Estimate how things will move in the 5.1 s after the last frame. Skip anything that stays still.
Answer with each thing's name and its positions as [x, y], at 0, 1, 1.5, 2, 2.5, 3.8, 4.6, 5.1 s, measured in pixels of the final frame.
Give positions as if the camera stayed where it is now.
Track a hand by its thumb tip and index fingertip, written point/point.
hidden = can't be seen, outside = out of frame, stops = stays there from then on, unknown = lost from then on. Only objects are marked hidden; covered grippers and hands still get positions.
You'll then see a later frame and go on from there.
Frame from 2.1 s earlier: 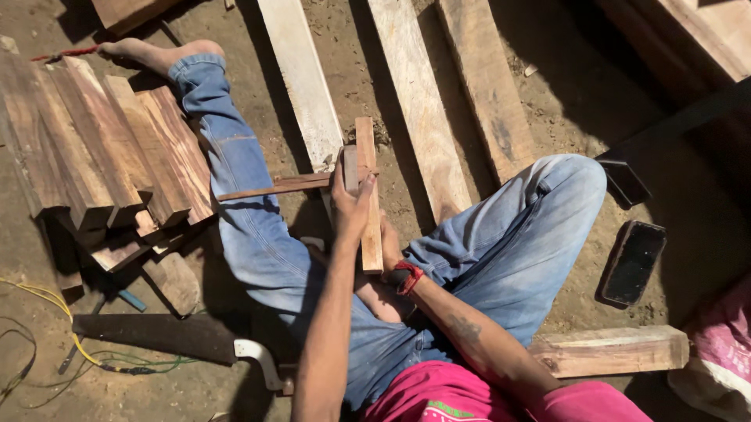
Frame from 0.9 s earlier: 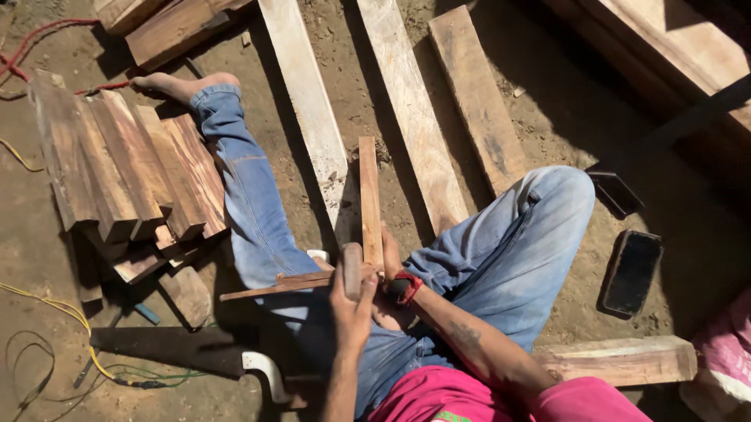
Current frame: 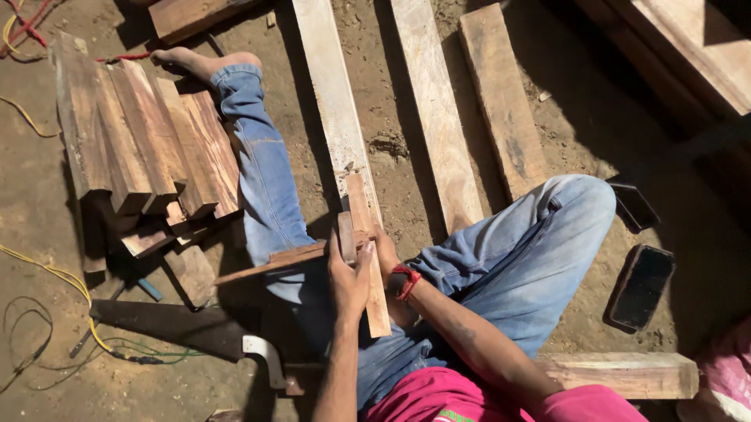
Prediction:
wooden marking gauge: [317, 251] [310, 190] [314, 178] [310, 190] [319, 254] [309, 194] [318, 252] [315, 245]
wood block with orange and cream grain: [367, 256] [366, 269] [370, 264] [369, 262] [374, 270] [369, 261] [373, 272] [371, 262]
left hand: [370, 245]/[338, 224] [359, 178]/[337, 159] [364, 177]/[340, 158] [362, 178]/[333, 158] [373, 244]/[342, 225] [365, 180]/[329, 156] [372, 252]/[338, 239] [368, 228]/[337, 212]
right hand: [372, 213]/[349, 226] [373, 228]/[347, 236] [372, 221]/[348, 229] [373, 218]/[348, 223] [372, 222]/[353, 234] [371, 216]/[349, 222] [367, 221]/[346, 232] [371, 216]/[348, 229]

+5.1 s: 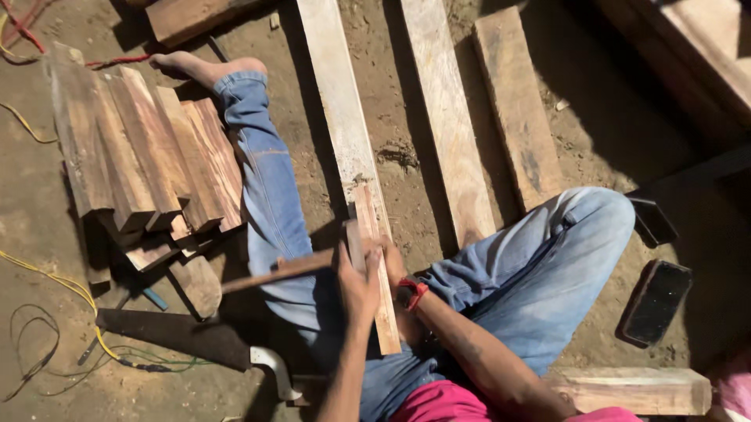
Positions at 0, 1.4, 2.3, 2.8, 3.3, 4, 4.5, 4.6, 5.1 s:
wooden marking gauge: [323, 259] [344, 214] [351, 217] [351, 217] [351, 217] [351, 217] [349, 216] [350, 216] [345, 213]
wood block with orange and cream grain: [378, 270] [391, 266] [14, 139] [184, 130] [141, 130] [159, 149] stops
brown wood block with tan edge: hidden hidden hidden hidden hidden hidden outside outside [495, 136]
dark reddish-brown wood block: hidden hidden hidden hidden hidden hidden outside outside [474, 192]
left hand: [376, 240]/[345, 222] [357, 232]/[342, 213] [128, 189]/[24, 163] [239, 165]/[183, 129] [191, 175]/[139, 151] [341, 224]/[309, 187] [371, 243]/[358, 219] [373, 240]/[359, 215] [366, 228]/[352, 212]
right hand: [378, 223]/[355, 236] [396, 221]/[368, 232] [468, 197]/[458, 192] [448, 201]/[439, 199] [437, 213]/[430, 212] outside outside outside [497, 210]/[534, 197]

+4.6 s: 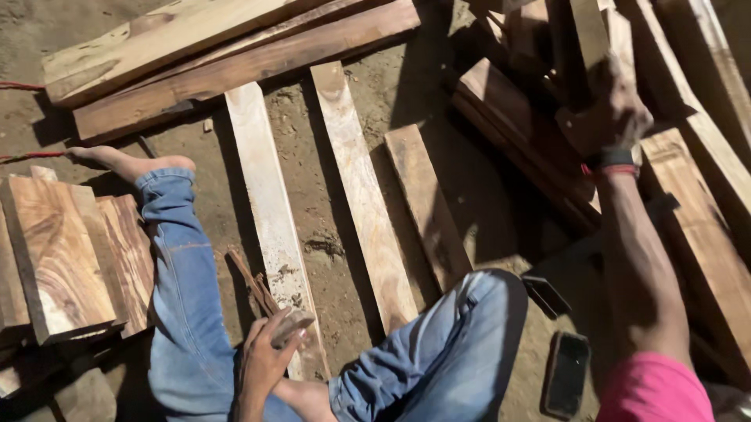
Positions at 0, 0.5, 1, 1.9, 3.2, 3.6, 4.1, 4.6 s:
wooden marking gauge: [275, 312] [269, 309] [262, 311] [319, 302] [269, 401] [240, 409] [245, 407] outside
brown wood block with tan edge: [591, 45] [404, 231] [346, 262] [401, 260] [353, 409] [327, 331] [326, 331] [314, 330]
dark reddish-brown wood block: [563, 53] [367, 272] [345, 313] stops
left hand: [300, 334]/[287, 308] [293, 322]/[279, 306] [279, 323]/[272, 312] [333, 304]/[335, 290] outside/[292, 392] [323, 397]/[268, 372] [300, 405]/[271, 382] outside/[284, 414]
right hand: [575, 107]/[625, 60] [414, 298]/[444, 284] [389, 294]/[388, 281] [448, 312]/[394, 297] [418, 405]/[369, 362] [336, 351]/[313, 354] [339, 345]/[314, 360] [332, 353]/[307, 366]

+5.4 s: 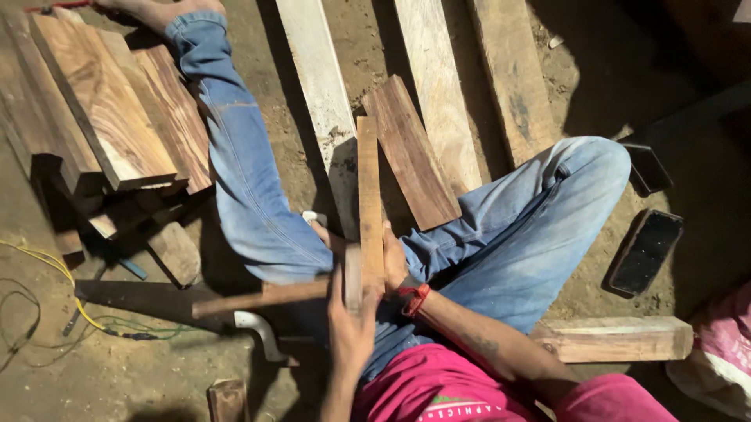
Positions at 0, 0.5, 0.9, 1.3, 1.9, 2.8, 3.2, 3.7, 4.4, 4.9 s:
wooden marking gauge: [315, 290] [313, 271] [318, 287] [316, 222] [280, 266] [292, 215] [286, 158] [303, 259] [291, 172] [293, 183]
brown wood block with tan edge: [371, 202] [370, 199] [374, 199] [376, 196] [355, 219] [354, 241] [353, 235] [358, 235] [361, 243] [363, 243]
left hand: [379, 272]/[349, 238] [376, 268]/[346, 234] [376, 287]/[348, 254] [379, 230]/[348, 195] [339, 253]/[314, 234] [352, 202]/[323, 186] [342, 136]/[311, 120] [361, 235]/[324, 209] [348, 175]/[319, 144] [356, 171]/[321, 140]
right hand: [386, 221]/[364, 227] [386, 218]/[359, 226] [387, 212]/[366, 223] [386, 212]/[367, 215] [367, 233]/[348, 235] [363, 251]/[346, 264] [361, 244]/[344, 260] [366, 246]/[348, 255] [362, 243]/[346, 252] [364, 246]/[349, 245]

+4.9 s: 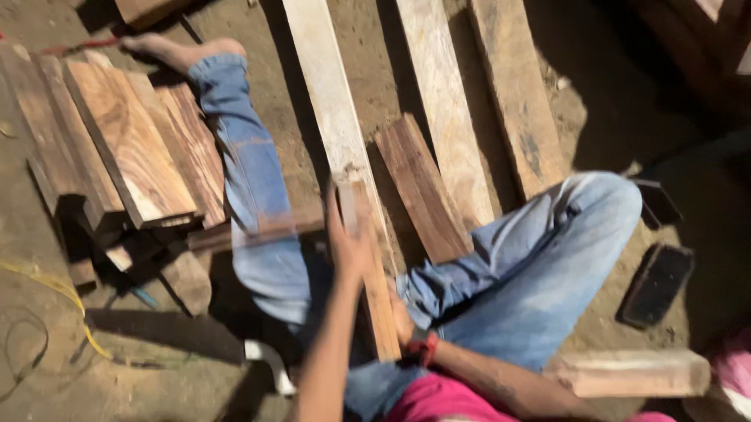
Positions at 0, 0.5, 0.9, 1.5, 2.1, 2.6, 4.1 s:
wooden marking gauge: [310, 218] [321, 270] [292, 166] [247, 275] [301, 303] [316, 338] [308, 255]
brown wood block with tan edge: [374, 272] [369, 260] [367, 256] [332, 234] [369, 233] [359, 231] [358, 231]
left hand: [371, 206]/[337, 176] [379, 249]/[340, 215] [347, 118]/[309, 92] [251, 301]/[244, 250] [353, 295]/[328, 273] [378, 333]/[342, 305] [357, 249]/[331, 218]
right hand: [375, 275]/[360, 275] [375, 266]/[358, 267] [374, 265]/[351, 287] [358, 167]/[347, 159] [373, 277]/[352, 272] [371, 247]/[354, 257] [370, 249]/[351, 257]

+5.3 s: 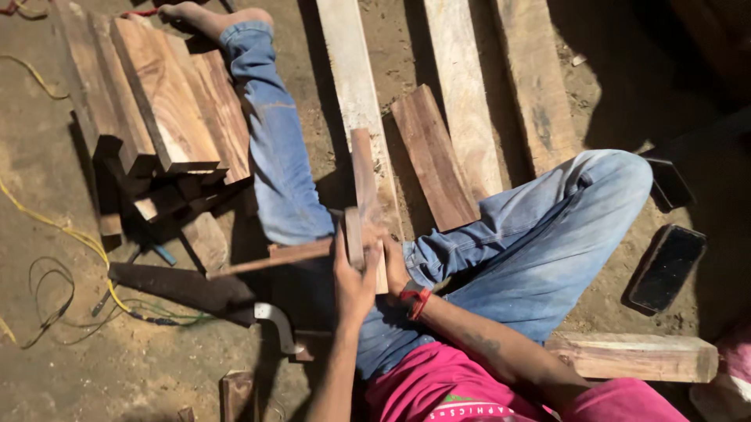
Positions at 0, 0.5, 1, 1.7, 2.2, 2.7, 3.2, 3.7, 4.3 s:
wooden marking gauge: [319, 249] [316, 214] [315, 187] [315, 201] [311, 173] [311, 160] [313, 173] [311, 178] [313, 196]
brown wood block with tan edge: [370, 211] [369, 229] [369, 228] [367, 236] [368, 239] [368, 243] [369, 245] [368, 246] [368, 240]
left hand: [379, 249]/[345, 220] [373, 197]/[344, 175] [370, 181]/[349, 167] [371, 205]/[342, 188] [367, 170]/[346, 158] [367, 161]/[344, 145] [367, 176]/[340, 153] [362, 174]/[341, 153] [368, 182]/[345, 162]
right hand: [383, 228]/[361, 232] [384, 241]/[360, 251] [381, 239]/[360, 248] [383, 248]/[359, 258] [384, 251]/[362, 261] [385, 256]/[363, 265] [386, 260]/[362, 268] [383, 253]/[360, 262] [385, 253]/[364, 262]

